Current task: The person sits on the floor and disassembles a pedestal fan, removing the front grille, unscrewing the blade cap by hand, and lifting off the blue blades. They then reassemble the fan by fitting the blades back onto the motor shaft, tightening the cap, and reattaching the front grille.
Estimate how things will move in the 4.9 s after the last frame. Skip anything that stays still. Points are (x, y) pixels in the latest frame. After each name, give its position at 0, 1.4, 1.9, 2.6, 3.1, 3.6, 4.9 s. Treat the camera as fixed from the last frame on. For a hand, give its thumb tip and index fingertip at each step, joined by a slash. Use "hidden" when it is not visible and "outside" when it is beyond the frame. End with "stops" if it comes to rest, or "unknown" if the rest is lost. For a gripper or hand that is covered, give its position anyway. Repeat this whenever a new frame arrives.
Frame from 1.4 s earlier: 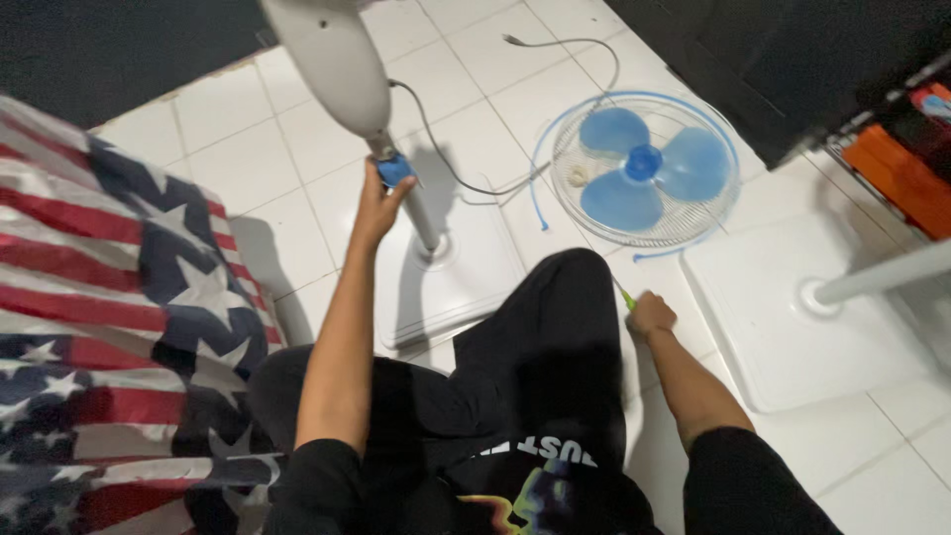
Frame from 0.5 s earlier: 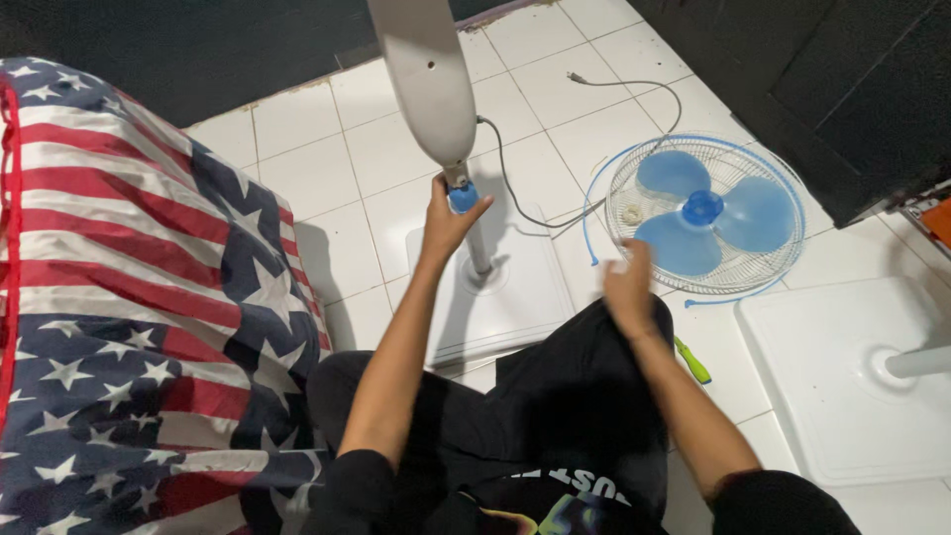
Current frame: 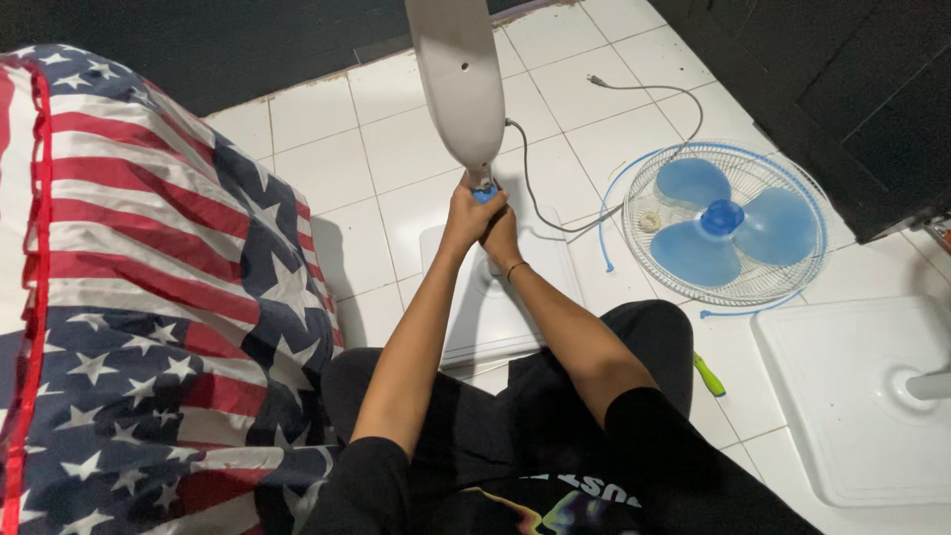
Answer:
white and blue pedestal fan stand: (484, 190) (484, 197) (474, 169) (475, 165) (473, 164) (476, 168) (475, 161)
left hand: (506, 192)/(495, 180) (497, 233)/(489, 218) (466, 195)/(483, 199) (472, 205)/(475, 191) (482, 205)/(468, 191) (490, 261)/(461, 219) (481, 308)/(456, 258)
right hand: (473, 210)/(479, 194) (467, 218)/(493, 210) (464, 191)/(478, 189) (462, 180)/(477, 180) (465, 189)/(472, 183) (463, 187)/(474, 168) (465, 193)/(492, 176)

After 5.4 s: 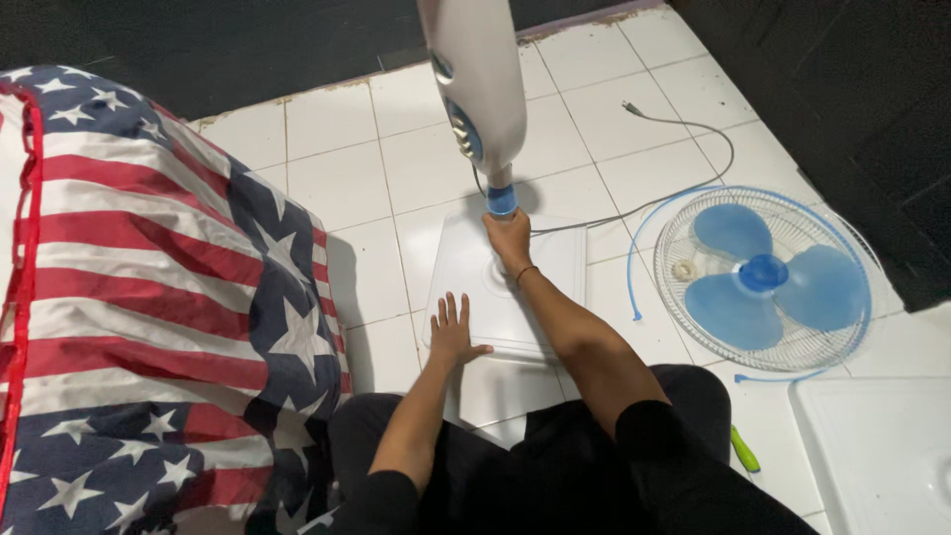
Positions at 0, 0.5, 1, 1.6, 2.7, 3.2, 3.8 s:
left hand: (492, 351)/(461, 294) (547, 351)/(497, 317) (397, 117)/(413, 121) outside outside (436, 185)/(446, 181) (636, 276)/(634, 279)
right hand: (486, 212)/(492, 212) (488, 225)/(491, 220) (545, 105)/(563, 85) outside outside (694, 104)/(698, 154) (868, 284)/(847, 277)

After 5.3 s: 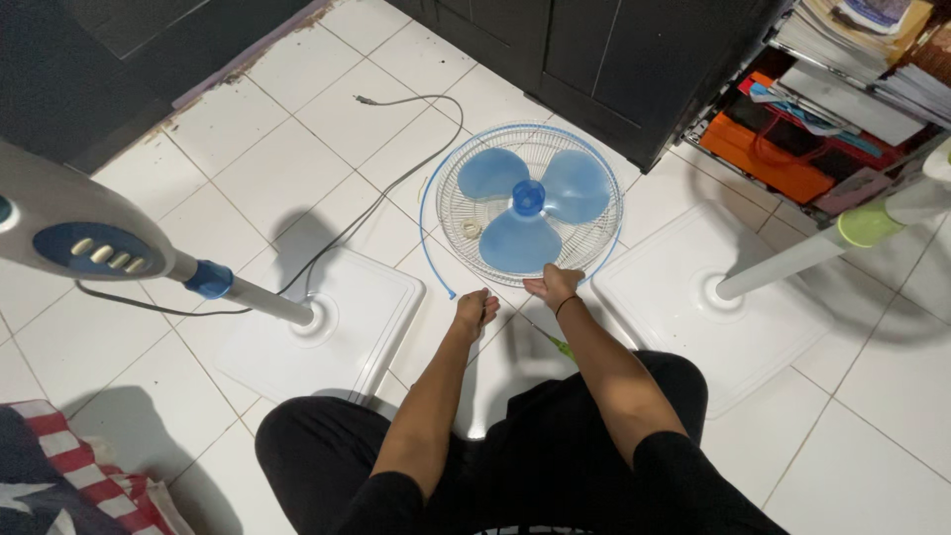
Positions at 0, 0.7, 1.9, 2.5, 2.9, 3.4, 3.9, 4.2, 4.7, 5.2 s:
white rear fan grille: (528, 207) (523, 202) (441, 217) (331, 171) (367, 161) (386, 190) (359, 218) (340, 175) outside hidden
wire front fan grille: (528, 202) (524, 194) (556, 140) (551, 200) (525, 211) (516, 214) stops
blue fan blades: (528, 198) (524, 189) (554, 138) (548, 196) (525, 210) (515, 210) stops
white plastic ring nut: (471, 229) (465, 225) (483, 176) (486, 225) (464, 236) (450, 234) stops
left hand: (486, 287)/(492, 293) (508, 265)/(511, 272) (421, 294)/(417, 282) (340, 256)/(320, 246) (367, 260)/(350, 251) (378, 312)/(360, 293) (357, 389)/(333, 356) (217, 454)/(199, 385) unknown
right hand: (546, 269)/(563, 274) (562, 260)/(565, 239) (605, 227)/(614, 205) (579, 274)/(592, 260) (551, 284)/(579, 275) (559, 241)/(555, 245) (550, 212)/(534, 208) (652, 190)/(607, 178) (475, 79)/(408, 45) unknown

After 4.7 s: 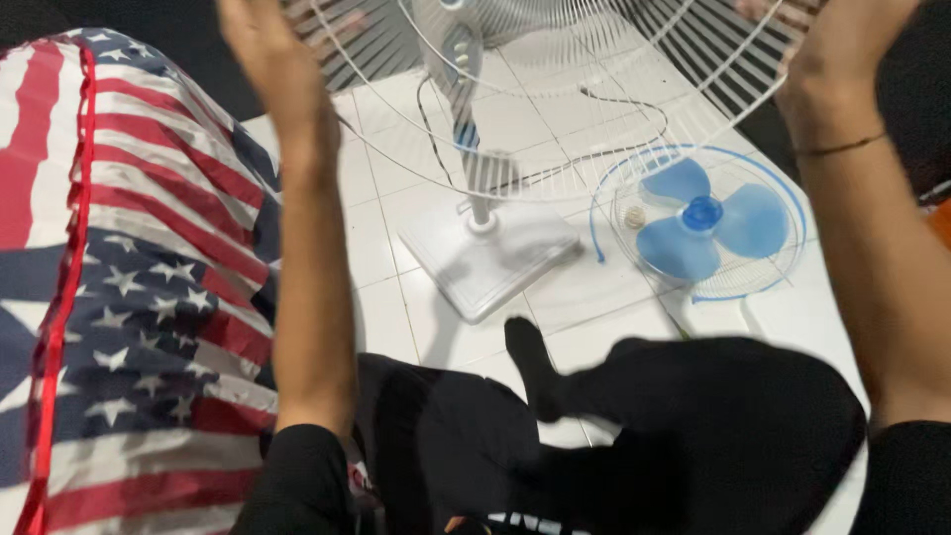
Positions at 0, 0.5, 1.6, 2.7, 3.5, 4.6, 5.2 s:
white rear fan grille: (528, 22) outside outside outside outside outside outside

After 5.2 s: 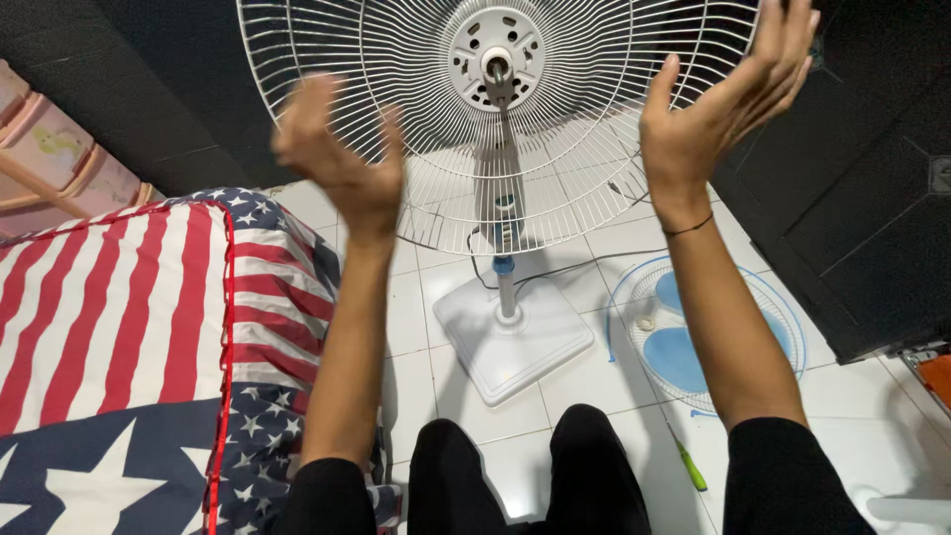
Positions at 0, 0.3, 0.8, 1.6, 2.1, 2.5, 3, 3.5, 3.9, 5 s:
white rear fan grille: (496, 59) (492, 59) (489, 63) (454, 142) stops
left hand: (392, 103)/(326, 78) (511, 119)/(440, 57) (483, 95)/(459, 52) (559, 244)/(520, 200) (593, 367)/(589, 361) (593, 383)/(586, 381) (611, 406)/(606, 403) (613, 400)/(602, 396) (640, 379)/(623, 378) (632, 311)/(626, 311)
right hand: (669, 60)/(760, 19) (501, 104)/(520, 55) (481, 80)/(496, 56) (575, 241)/(593, 220) (766, 379)/(769, 373) (778, 420)/(780, 415) (778, 449)/(778, 451) (751, 428)/(751, 441) (723, 388)/(725, 393) (656, 329)/(658, 314)

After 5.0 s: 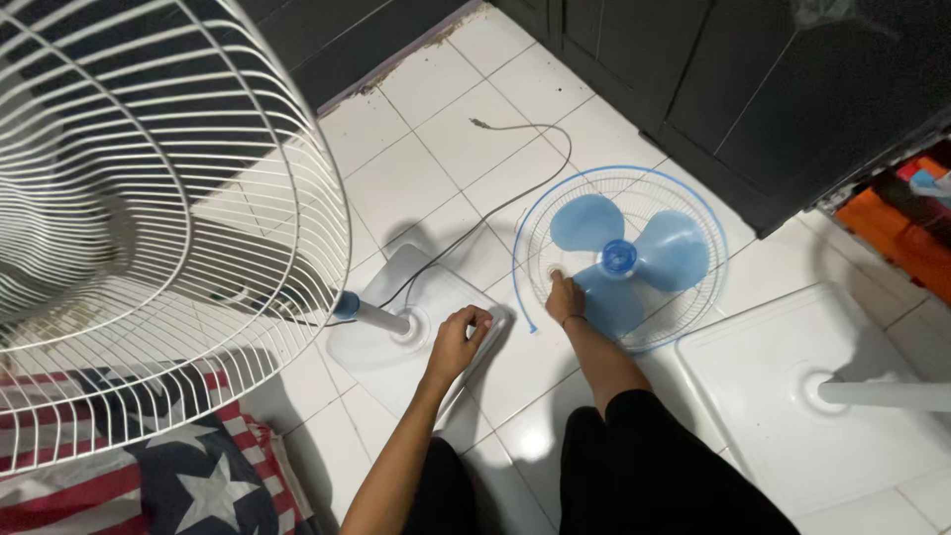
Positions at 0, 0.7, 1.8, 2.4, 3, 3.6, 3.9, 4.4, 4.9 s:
white plastic ring nut: (556, 273) (553, 292) (241, 486) outside outside outside outside outside outside
left hand: (491, 320)/(487, 319) (527, 335)/(524, 319) (240, 526)/(174, 476) outside outside outside outside outside outside
right hand: (552, 293)/(551, 273) (543, 285)/(541, 286) outside/(178, 511) outside outside outside outside outside outside

